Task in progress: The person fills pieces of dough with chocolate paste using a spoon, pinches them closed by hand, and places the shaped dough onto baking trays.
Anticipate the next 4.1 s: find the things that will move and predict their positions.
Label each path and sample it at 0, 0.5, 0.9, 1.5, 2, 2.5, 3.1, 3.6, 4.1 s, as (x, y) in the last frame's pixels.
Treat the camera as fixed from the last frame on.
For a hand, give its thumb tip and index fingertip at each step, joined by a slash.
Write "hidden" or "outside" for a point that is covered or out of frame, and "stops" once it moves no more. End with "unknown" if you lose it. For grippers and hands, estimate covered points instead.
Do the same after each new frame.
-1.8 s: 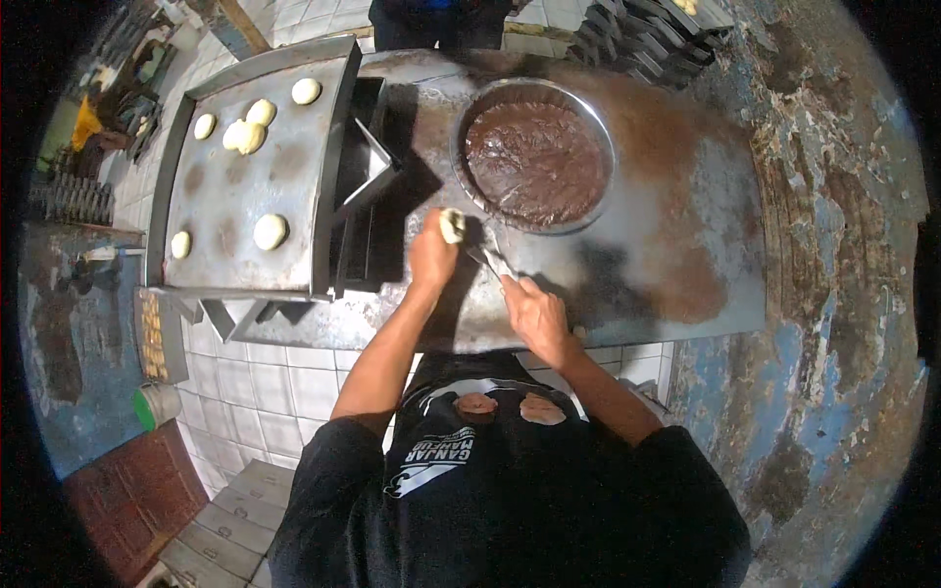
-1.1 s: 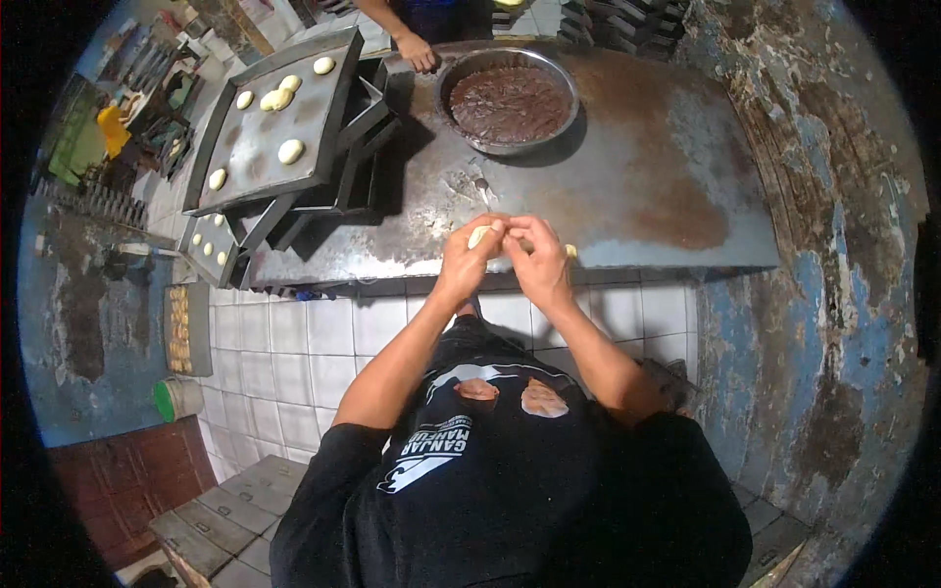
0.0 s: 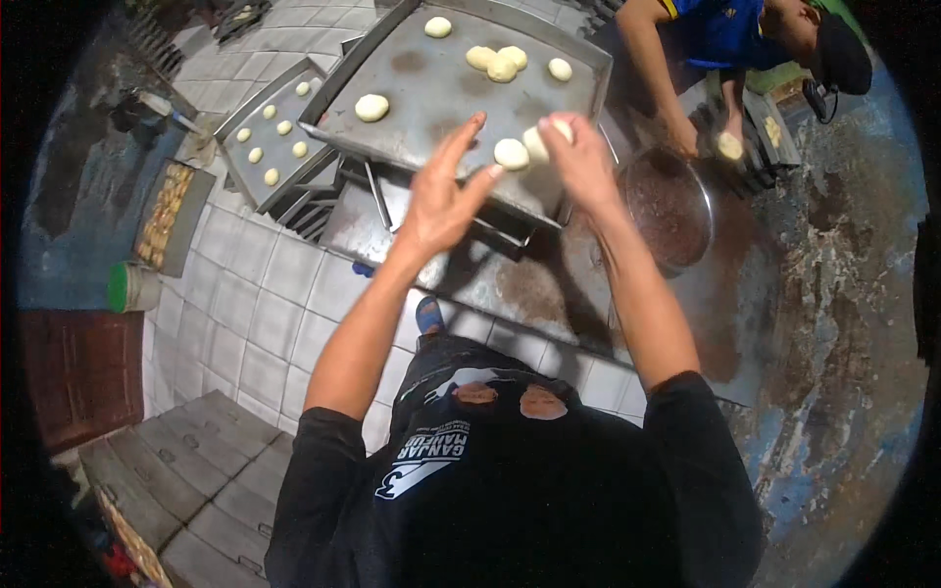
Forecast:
metal spoon: (637, 306) (637, 306) (637, 306) (637, 306) (637, 306) (614, 275) (633, 230) (638, 243) (645, 287)
pale dough ball: (545, 140) (541, 127) (538, 118) (534, 107) stops
pale dough ball: (501, 68) (501, 68) (510, 72) (584, 319) (634, 372) (610, 287) (608, 218) (629, 225) (635, 302)
left hand: (491, 172)/(486, 134) (441, 134)/(445, 130) (252, 234)/(264, 233) (563, 285)/(575, 293) (606, 332)/(600, 333) (612, 306)/(611, 275) (613, 235)/(607, 208) (624, 230)/(619, 208) (634, 318)/(634, 288)
right hand: (544, 133)/(550, 128) (514, 105)/(534, 92) (518, 67)/(528, 77) (572, 324)/(580, 299) (641, 362)/(639, 344) (600, 301)/(604, 296) (636, 237)/(635, 243) (637, 268)/(639, 256) (645, 311)/(648, 290)

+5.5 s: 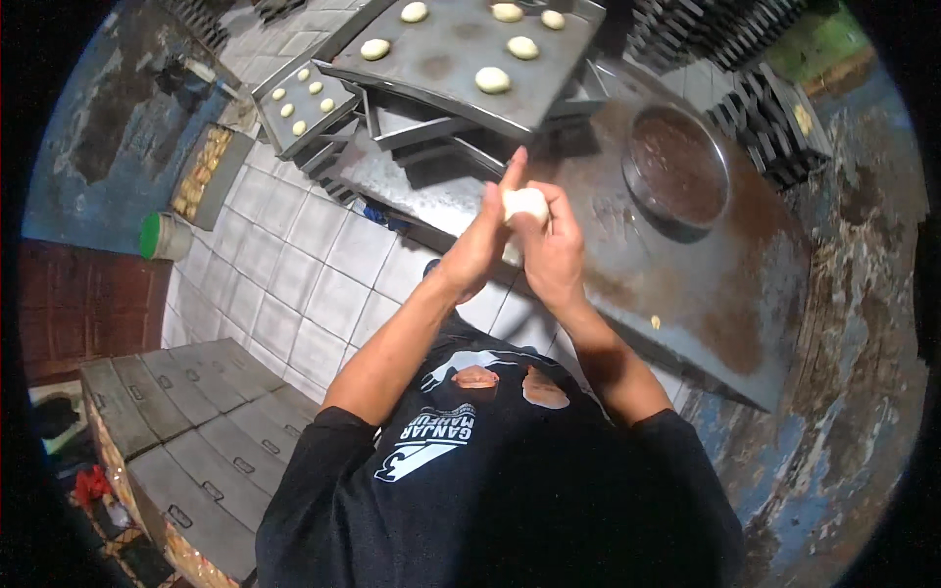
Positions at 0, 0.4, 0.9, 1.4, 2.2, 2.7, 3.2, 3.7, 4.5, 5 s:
metal spoon: (647, 236) (647, 236) (647, 236) (647, 236) (647, 236) (619, 225) (633, 177) (620, 211) (614, 233) (614, 233)
pale dough ball: (525, 207) (437, 48) (425, 63) stops
pale dough ball: (507, 12) (507, 12) (507, 12) (457, 44) (569, 294) (582, 224) (595, 168) (603, 184) (612, 278) (578, 270)
left hand: (493, 182)/(522, 166) (360, 115)/(357, 94) (316, 123)/(322, 110) (375, 97)/(381, 84) (563, 300)/(566, 288) (588, 238)/(590, 201) (611, 176)/(610, 155) (605, 182)/(607, 163) (650, 291)/(648, 276) (595, 254)/(604, 245)
right hand: (510, 210)/(516, 191) (429, 56)/(446, 41) (432, 21)/(433, 38) (455, 47)/(466, 41) (587, 297)/(590, 289) (617, 250)/(621, 244) (640, 182)/(638, 185) (630, 225)/(634, 214) (640, 297)/(650, 282) (604, 292)/(631, 267)

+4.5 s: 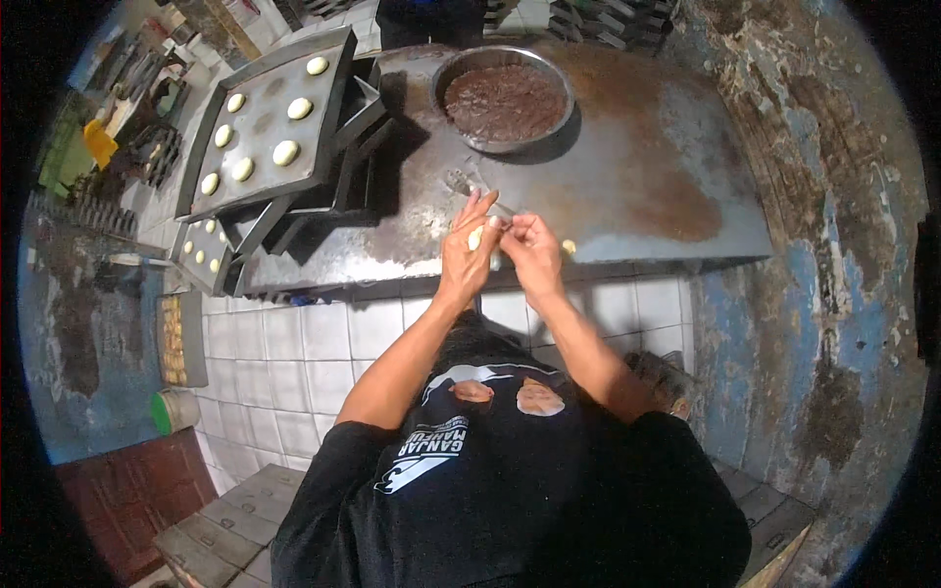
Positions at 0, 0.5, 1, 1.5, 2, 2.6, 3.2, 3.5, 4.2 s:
stained metal baking tray: (268, 126) (268, 126) (268, 126) (268, 126) (268, 126) (268, 126) (285, 129) (282, 134) (177, 271)
pale dough ball: (478, 237) (422, 242) (350, 184) (256, 205) (202, 222) stops
left hand: (501, 227)/(497, 215) (391, 234)/(419, 218) (237, 196)/(236, 178) (183, 281)/(176, 270) (224, 206)/(210, 181) (190, 195)/(187, 180) (210, 178)/(216, 183) (214, 180)/(220, 193) (163, 352)/(167, 356)
right hand: (503, 237)/(507, 218) (414, 261)/(419, 224) (249, 171)/(252, 175) (267, 128)/(272, 110) (251, 207)/(263, 214) (319, 193)/(333, 164) (365, 164)/(372, 163) (361, 160)/(367, 155) (209, 282)/(212, 262)

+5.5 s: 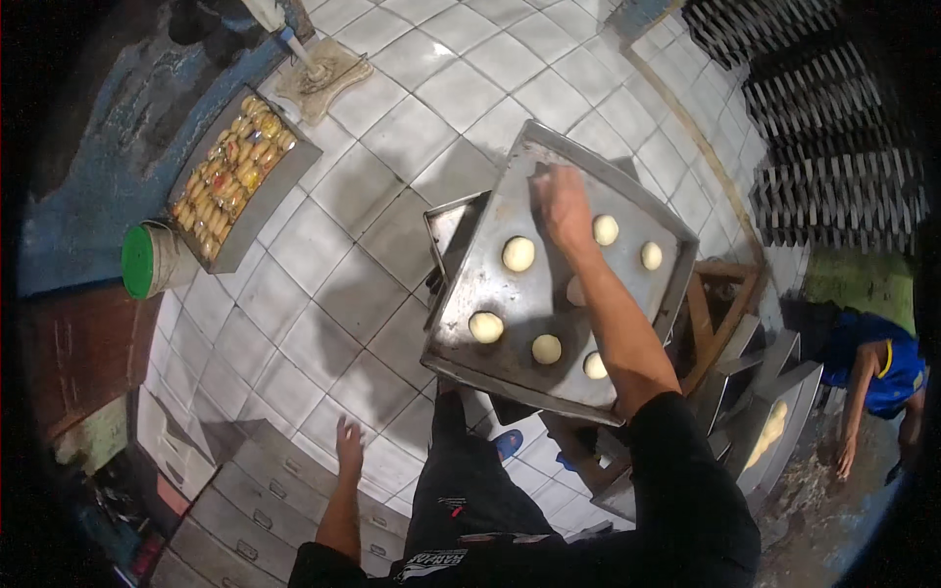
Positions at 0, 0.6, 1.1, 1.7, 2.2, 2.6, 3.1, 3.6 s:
shiny metal baking tray: (772, 434) (772, 434) (772, 434) (772, 434) (772, 434) (749, 450) (748, 457) (749, 464)
pale dough ball: (781, 444) (781, 444) (781, 444) (781, 444) (781, 444) (781, 444) (783, 427) (724, 560)
left hand: (353, 427)/(341, 416) (385, 448)/(381, 442) (372, 423)/(368, 415) (471, 453)/(467, 447) (651, 575)/(667, 562) (707, 524)/(721, 505) (713, 519)/(720, 507) (730, 545)/(720, 545)
right hand: (531, 190)/(541, 170) (548, 177)/(556, 152) (530, 222)/(537, 191) (515, 540)/(519, 533) (614, 566)/(606, 568) (756, 494)/(745, 496) (789, 415)/(784, 408) (716, 553)/(721, 545)

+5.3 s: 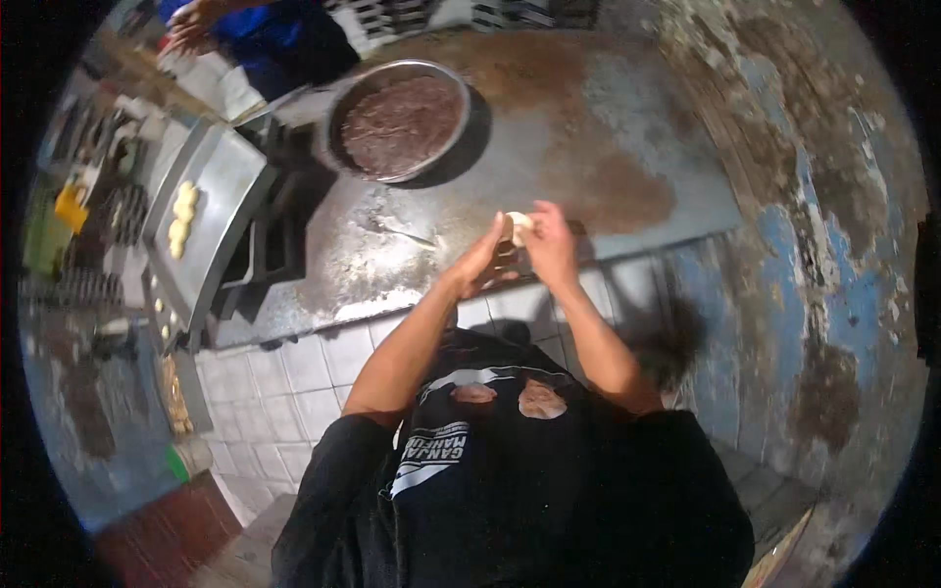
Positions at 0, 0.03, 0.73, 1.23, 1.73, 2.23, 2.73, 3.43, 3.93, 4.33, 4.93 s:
metal spoon: (404, 234) (404, 234) (404, 234) (370, 169) (358, 180) (397, 219) (397, 216) (396, 212) (396, 212) (396, 212) hidden
pale dough ball: (518, 228) (513, 223) (382, 298) (311, 225) (328, 189) (351, 219) (362, 244) (276, 295) (194, 290) (191, 287) (188, 283)
left hand: (504, 230)/(512, 235) (497, 222)/(509, 229) (396, 303)/(388, 283) (331, 229)/(320, 214) (348, 191)/(329, 180) (371, 232)/(358, 208) (373, 228)/(380, 223) (245, 294)/(268, 260) (170, 323)/(175, 312) (199, 393)/(196, 389) (195, 321)/(194, 310)
right hand: (504, 244)/(503, 212) (504, 237)/(506, 210) (386, 268)/(389, 264) (378, 175)/(385, 174) (371, 185)/(371, 192) (390, 211)/(387, 200) (388, 237)/(380, 214) (273, 314)/(272, 284) (184, 286)/(191, 281) (202, 294)/(191, 285) (196, 196)/(204, 192)

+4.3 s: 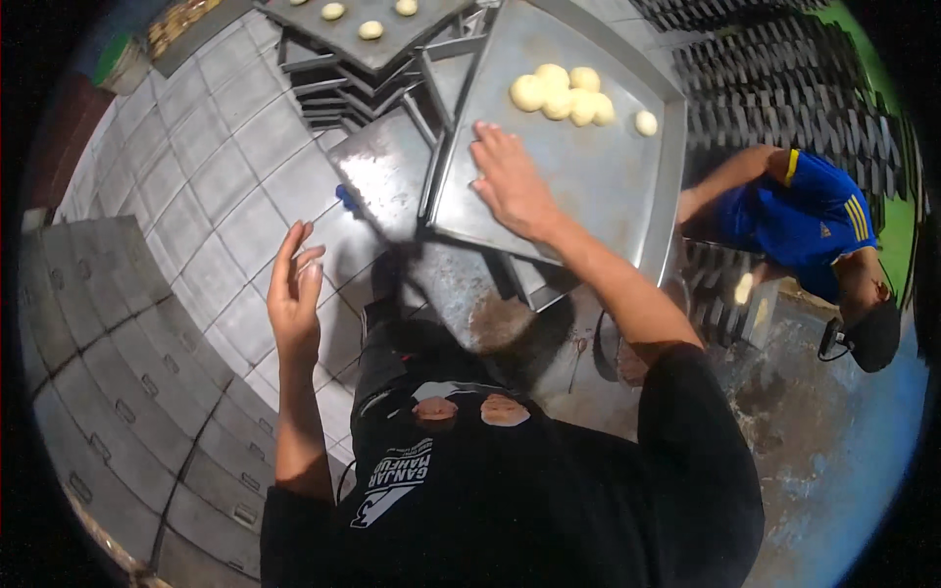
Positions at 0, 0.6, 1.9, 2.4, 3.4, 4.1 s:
metal spoon: (576, 357) hidden (569, 352) (617, 338) (584, 371) (584, 371)
pale dough ball: (522, 212) (511, 177) stops
pale dough ball: (601, 109) (614, 152) (547, 373) (584, 323) (567, 375) (582, 446)
left hand: (321, 259)/(305, 221) (495, 276)/(500, 250) (551, 394)/(562, 368) (591, 343)/(600, 319) (564, 396)/(577, 368) (591, 459)/(591, 439)
right hand: (478, 182)/(482, 144) (620, 160)/(615, 158) (563, 367)/(568, 361) (616, 353)/(612, 349) (591, 389)/(600, 373) (589, 452)/(589, 441)

